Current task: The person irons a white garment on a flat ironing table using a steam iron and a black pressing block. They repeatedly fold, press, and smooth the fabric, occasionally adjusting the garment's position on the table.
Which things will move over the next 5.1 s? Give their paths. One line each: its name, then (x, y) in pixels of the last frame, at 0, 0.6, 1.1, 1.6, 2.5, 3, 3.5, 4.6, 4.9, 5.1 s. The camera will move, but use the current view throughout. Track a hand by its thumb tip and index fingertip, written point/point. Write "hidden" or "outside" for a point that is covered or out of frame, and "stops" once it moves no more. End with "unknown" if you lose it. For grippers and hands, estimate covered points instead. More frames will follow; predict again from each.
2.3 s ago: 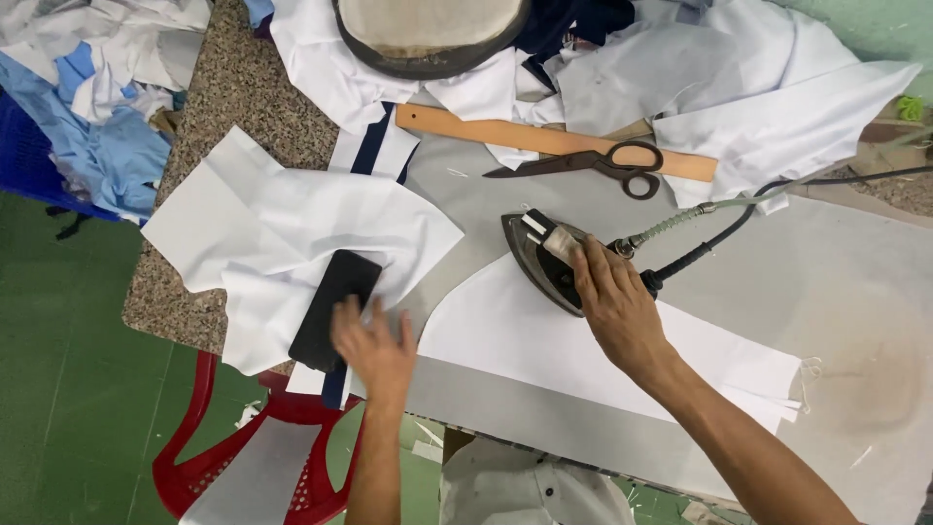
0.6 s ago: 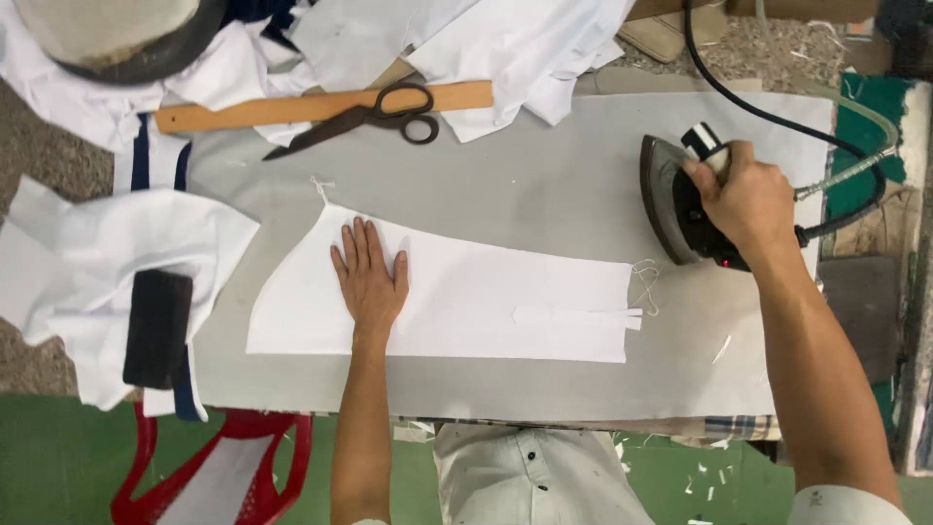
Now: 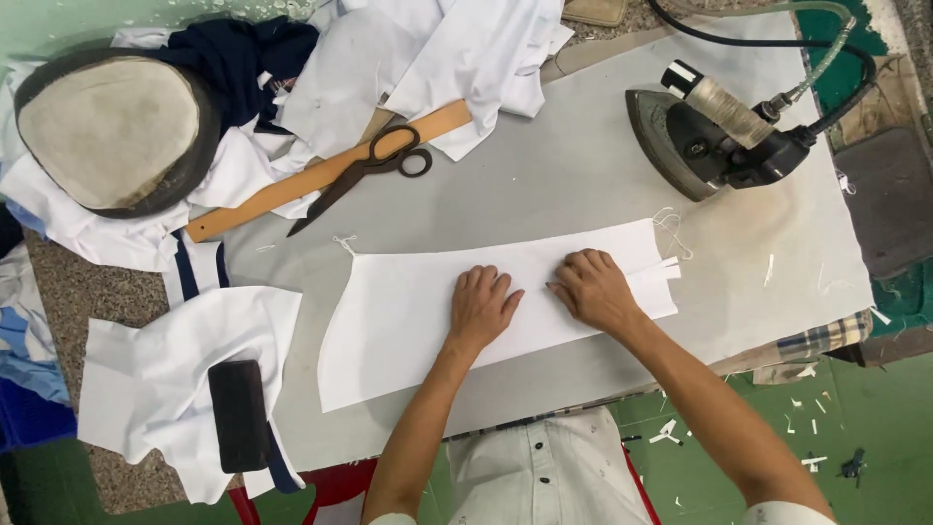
steam iron: (707, 139) (707, 139) (707, 139) (703, 131) (677, 142) (439, 352) (346, 392) (412, 386) (391, 386) (359, 398)
black pressing block: (239, 416) (239, 416) (239, 416) (241, 404) (608, 262) (604, 269) (604, 269) (577, 301) (535, 304) (516, 293)
left hand: (519, 292)/(504, 280) (467, 300)/(449, 290) (364, 318)/(338, 313) (265, 400)/(219, 390) (620, 290)/(587, 257) (387, 380)/(363, 357) (295, 432)/(277, 418) (654, 267)/(664, 283) (516, 325)/(531, 336) (503, 333)/(512, 339)
right hand: (561, 277)/(566, 265) (565, 275)/(573, 254) (588, 262)/(599, 240) (721, 175)/(757, 114) (645, 136)/(644, 95) (429, 377)/(406, 347) (339, 417)/(334, 386) (380, 415)/(377, 383) (364, 416)/(372, 385) (337, 430)/(339, 400)

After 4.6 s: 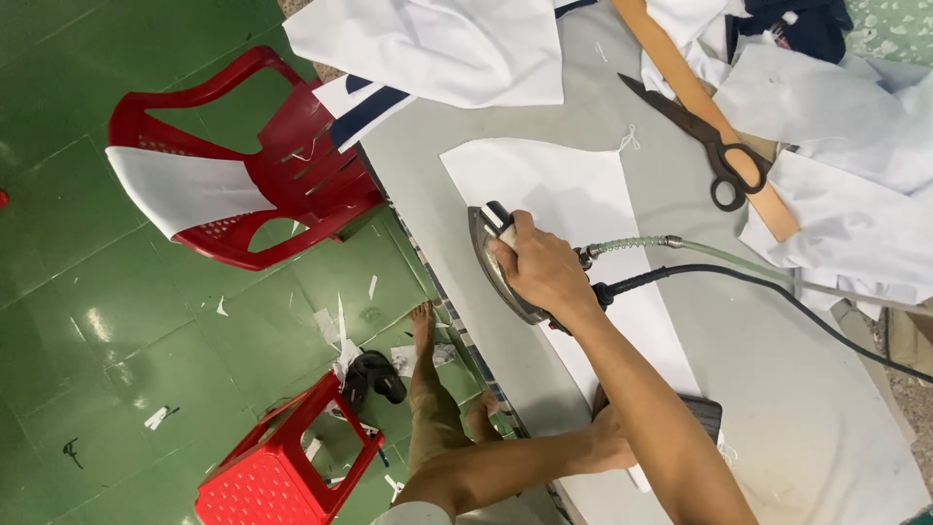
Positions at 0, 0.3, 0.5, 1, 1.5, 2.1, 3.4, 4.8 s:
steam iron: (525, 268) (513, 245) (491, 214) (451, 163) (440, 149) (496, 214) (509, 183) (537, 294)
black pressing block: (663, 417) (663, 378) (607, 340) (540, 283) (539, 286) (389, 184) (419, 170) (455, 170)
left hand: (829, 513)/(800, 523) (695, 381)/(681, 398) (591, 346)/(584, 356) (544, 294)/(550, 275) (539, 298)/(547, 281) (397, 211)/(386, 168) (414, 190)/(432, 158) (454, 195)/(497, 181)
right hand: (498, 245)/(517, 229) (479, 224)/(507, 223) (454, 197)/(484, 190) (412, 152)/(443, 139) (396, 131)/(429, 125) (459, 194)/(489, 189) (475, 150)/(503, 153) (503, 276)/(527, 272)

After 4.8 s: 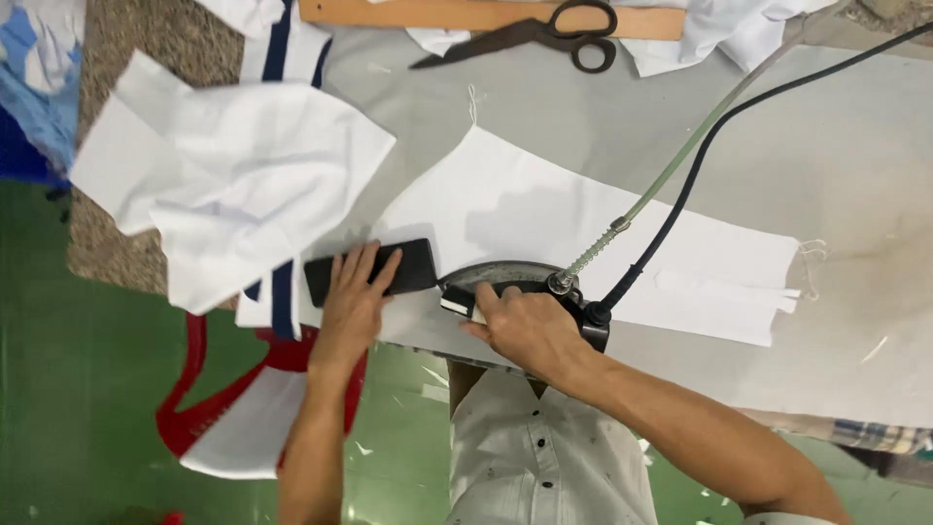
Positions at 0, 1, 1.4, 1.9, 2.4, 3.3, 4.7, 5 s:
steam iron: (518, 303) (764, 354) (811, 366) (784, 355) (756, 351) (917, 383) (766, 157) (745, 151)
black pressing block: (370, 271) (597, 305) (639, 313) (485, 287) (450, 271) stops
left hand: (389, 291)/(403, 251) (597, 337)/(637, 293) (633, 346)/(679, 303) (498, 319)/(513, 265) (484, 297)/(471, 247) (775, 337)/(782, 281) (824, 293)/(787, 294) (824, 294)/(787, 282)
right hand: (477, 325)/(493, 299) (737, 369)/(755, 347) (793, 380)/(812, 354) (759, 370)/(779, 348) (720, 370)/(744, 349) (926, 353)/outside (807, 177)/(798, 136) (782, 176)/(761, 109)

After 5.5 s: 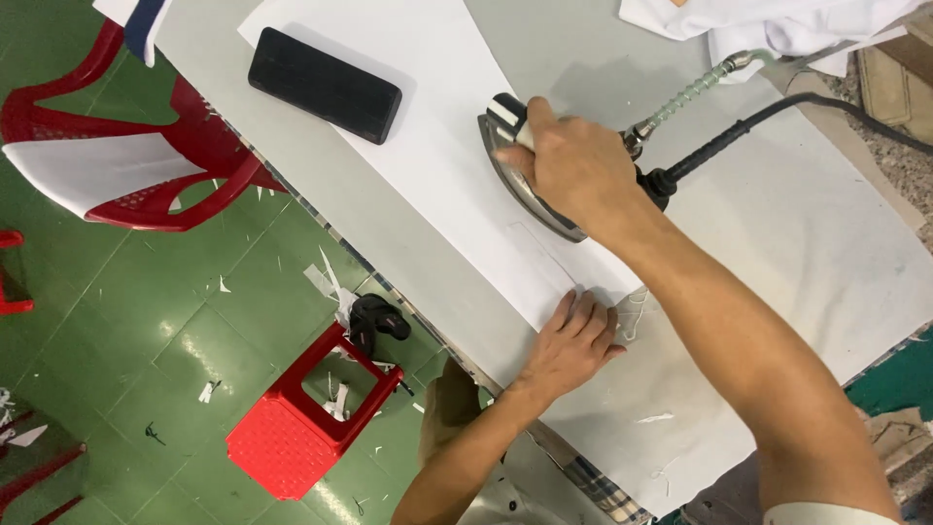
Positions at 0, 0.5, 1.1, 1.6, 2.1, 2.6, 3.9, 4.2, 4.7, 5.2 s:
steam iron: (554, 172) (586, 226) (637, 279) (657, 302) (688, 339) (567, 247) (535, 305) (541, 316) (549, 312) (546, 333)
black pressing block: (325, 85) (325, 85) (325, 85) (325, 85) (325, 85) (325, 85) (325, 85) (325, 85) (325, 85) (386, 126)
left hand: (625, 343)/(614, 313) (566, 382)/(559, 332) (558, 379)/(555, 336) (544, 391)/(539, 360) (545, 399)/(541, 375) (624, 403)/(612, 356) (596, 469)/(597, 456) (482, 414)/(482, 399) (380, 179)/(356, 124) (382, 173)/(417, 134)
right hand: (509, 146)/(544, 135) (549, 209)/(586, 204) (610, 274)/(644, 256) (638, 295)/(665, 258) (671, 345)/(711, 326) (533, 263)/(547, 218) (498, 302)/(536, 283) (513, 321)/(542, 295) (506, 327)/(529, 290) (499, 327)/(540, 309)

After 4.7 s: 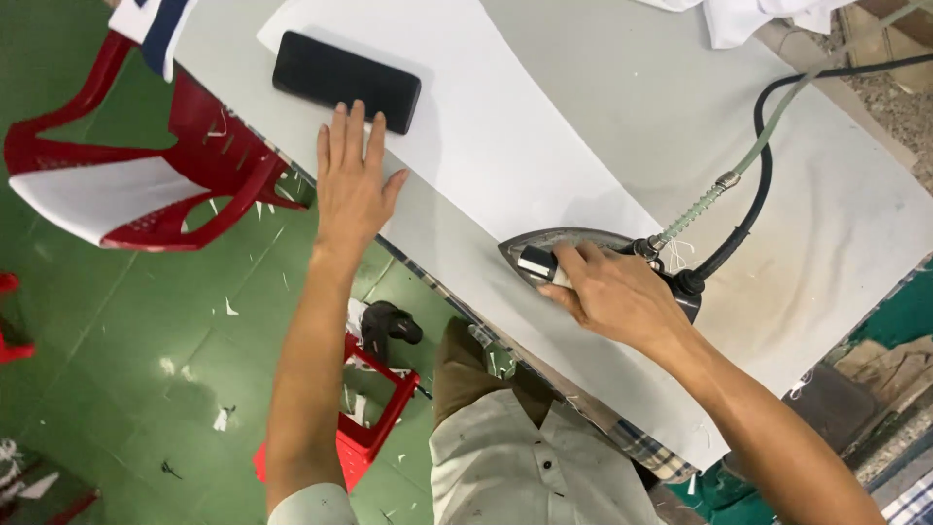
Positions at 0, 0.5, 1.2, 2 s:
steam iron: (583, 273) (578, 297) (633, 365) (732, 358)
black pressing block: (347, 82) (415, 111) (550, 254) (480, 195)
left hand: (403, 170)/(378, 117) (401, 166)/(434, 124) (530, 300)/(573, 267) (461, 233)/(491, 200)
right hand: (544, 292)/(560, 257) (534, 295)/(570, 276) (631, 366)/(657, 373) (701, 407)/(773, 393)

